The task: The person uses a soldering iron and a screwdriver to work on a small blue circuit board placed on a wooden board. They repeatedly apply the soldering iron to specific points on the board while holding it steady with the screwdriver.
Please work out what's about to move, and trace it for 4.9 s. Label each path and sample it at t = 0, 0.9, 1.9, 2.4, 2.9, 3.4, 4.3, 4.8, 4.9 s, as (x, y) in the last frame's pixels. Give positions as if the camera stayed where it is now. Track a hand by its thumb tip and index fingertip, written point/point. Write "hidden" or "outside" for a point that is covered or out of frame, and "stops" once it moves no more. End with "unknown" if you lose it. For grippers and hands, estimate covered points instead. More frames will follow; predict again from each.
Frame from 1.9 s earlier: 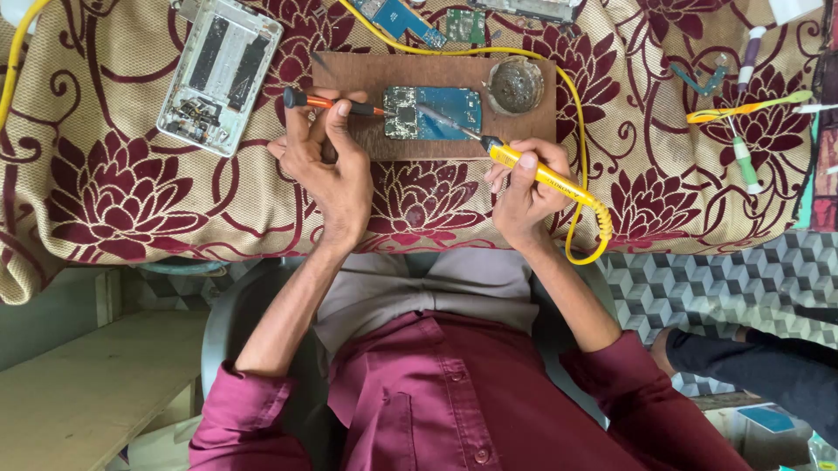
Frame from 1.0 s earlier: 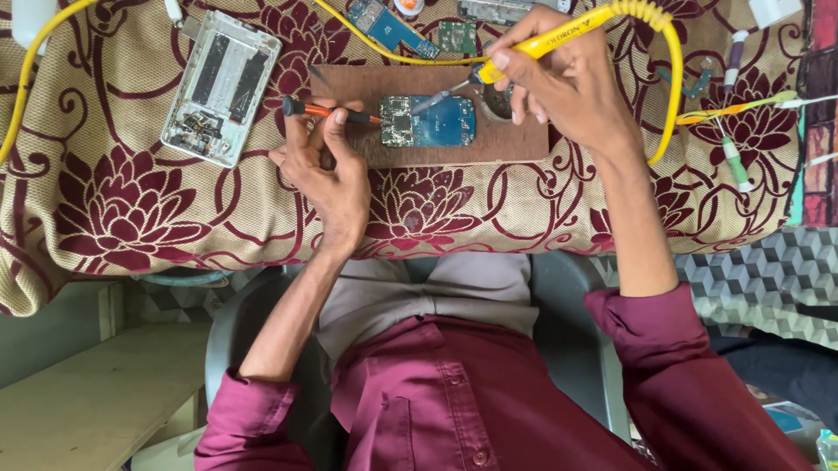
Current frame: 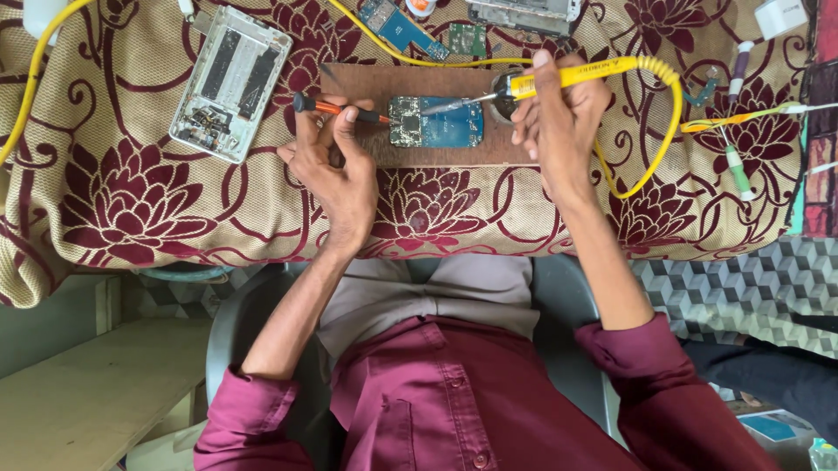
yellow soldering iron: (540, 82) (549, 137) (539, 138) (535, 117) (534, 106) (537, 124) (513, 166) stops
right hand: (543, 61)/(526, 94) (563, 127)/(542, 126) (556, 127)/(530, 126) (538, 97)/(528, 112) (540, 85)/(517, 111) (556, 105)/(519, 122) (511, 165)/(514, 155) stops

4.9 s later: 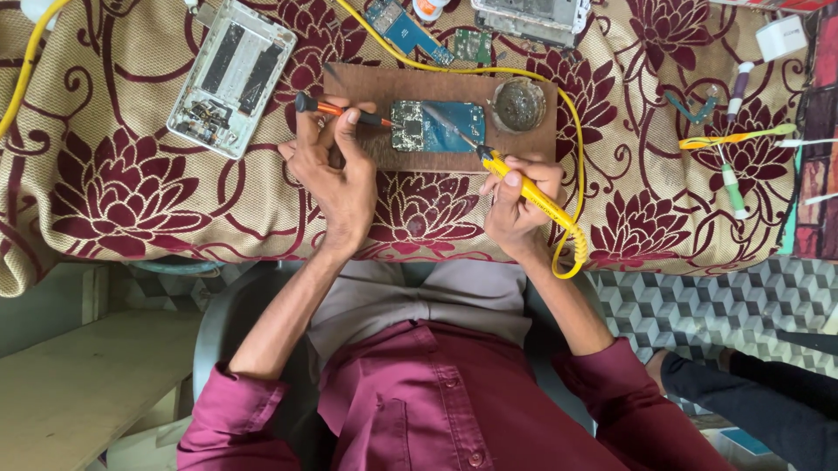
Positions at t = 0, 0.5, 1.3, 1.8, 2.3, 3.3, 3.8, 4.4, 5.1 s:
yellow soldering iron: (512, 175) (512, 176) (510, 177) (518, 172) (518, 168) (506, 42) (501, 43) (502, 21) (547, 82)
right hand: (509, 177)/(514, 169) (511, 175)/(516, 165) (502, 177)/(514, 165) (515, 171)/(520, 160) (513, 162)/(515, 153) (506, 20)/(523, 12) (487, 23)/(498, 57) outside/(518, 37) (552, 56)/(530, 75)

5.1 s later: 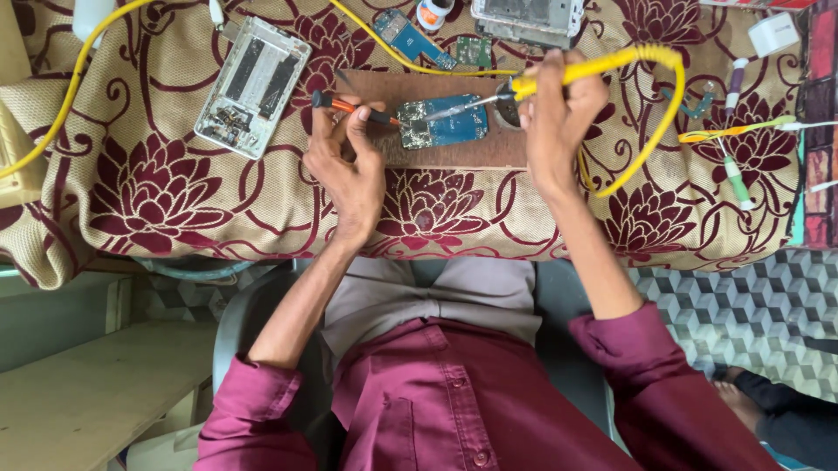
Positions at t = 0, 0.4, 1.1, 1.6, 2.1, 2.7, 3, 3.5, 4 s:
yellow soldering iron: (543, 81) (568, 130) (526, 149) (528, 81) (519, 51) (551, 69) (573, 116) (527, 162) (519, 168)
right hand: (546, 56)/(527, 76) (585, 118)/(572, 119) (526, 146)/(529, 139) (531, 61)/(525, 74) (524, 22)/(513, 51) (561, 45)/(546, 62) (599, 100)/(572, 96) (524, 166)/(529, 150) (514, 171)/(520, 157)

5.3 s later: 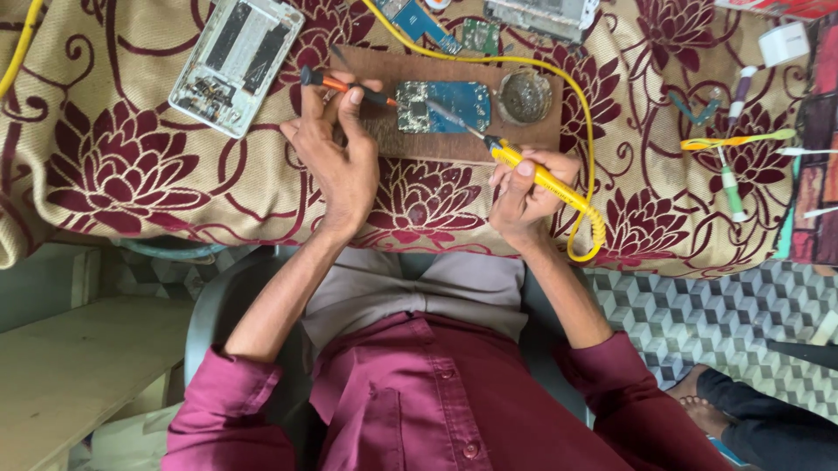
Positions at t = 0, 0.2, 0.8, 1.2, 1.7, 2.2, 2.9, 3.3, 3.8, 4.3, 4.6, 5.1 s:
yellow soldering iron: (524, 166) (522, 164) (525, 163) (530, 154) (549, 112) (548, 81) (539, 120) (536, 117) (528, 121) (525, 134) (548, 128) (596, 126)
right hand: (523, 165)/(531, 157) (521, 165)/(528, 155) (525, 163)/(532, 154) (530, 153)/(536, 152) (567, 97)/(561, 111) (558, 61)/(558, 91) (539, 101)/(549, 121) (540, 97)/(548, 134) (528, 103)/(541, 130) (526, 115)/(532, 145) (557, 110)/(547, 123) (631, 117)/(597, 119)

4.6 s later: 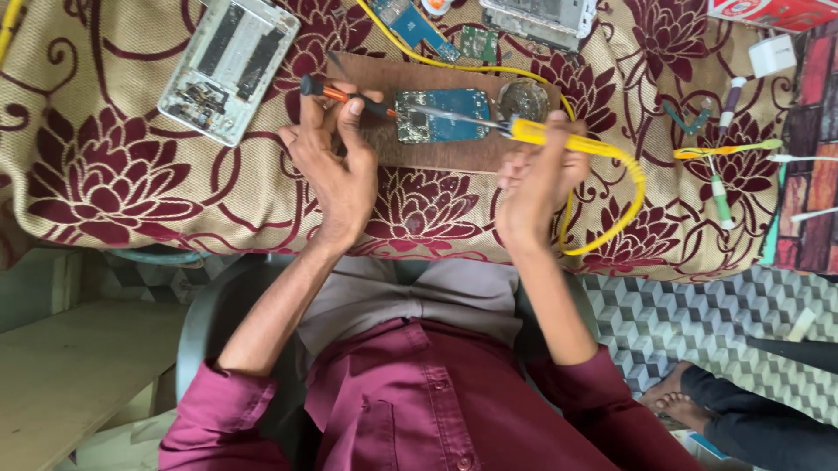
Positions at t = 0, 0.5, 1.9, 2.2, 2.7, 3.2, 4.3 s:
yellow soldering iron: (545, 135) (593, 133) (531, 166) (530, 164) (537, 166) (533, 167) (539, 159)
left hand: (351, 97)/(350, 90) (347, 94)/(343, 86) (338, 94)/(336, 77) (337, 96)/(337, 79) (339, 93)/(337, 81) (341, 93)/(340, 86) (341, 97)/(334, 78)
right hand: (554, 117)/(544, 130) (628, 126)/(595, 126) (537, 163)/(532, 156) (535, 166)/(531, 157) (544, 166)/(540, 155) (542, 168)/(536, 157) (550, 153)/(540, 150)

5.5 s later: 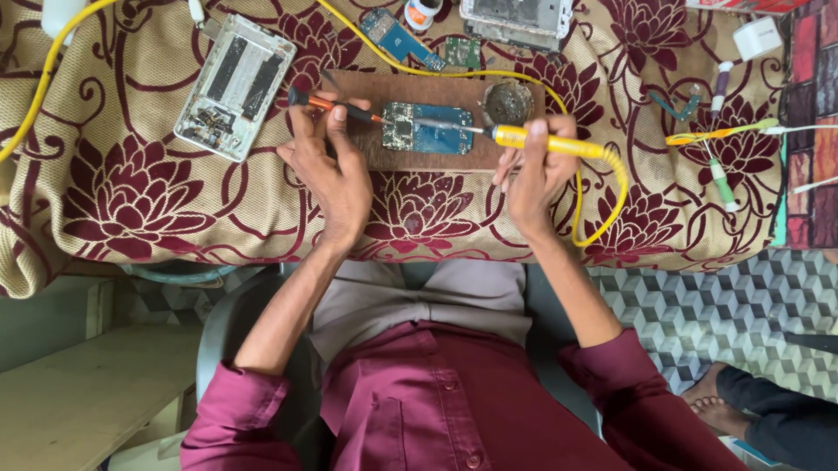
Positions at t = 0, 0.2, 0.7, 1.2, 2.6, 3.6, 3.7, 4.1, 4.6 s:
yellow soldering iron: (526, 139) (528, 111) (522, 131) (512, 143) (521, 132) (507, 167) (506, 167) (507, 170) (547, 161)
right hand: (537, 126)/(525, 137) (534, 90)/(535, 114) (517, 110)/(527, 137) (505, 122)/(512, 149) (529, 110)/(511, 133) (507, 167)/(512, 163) (506, 166)/(510, 164) (510, 163)/(513, 169) (551, 163)/(555, 154)

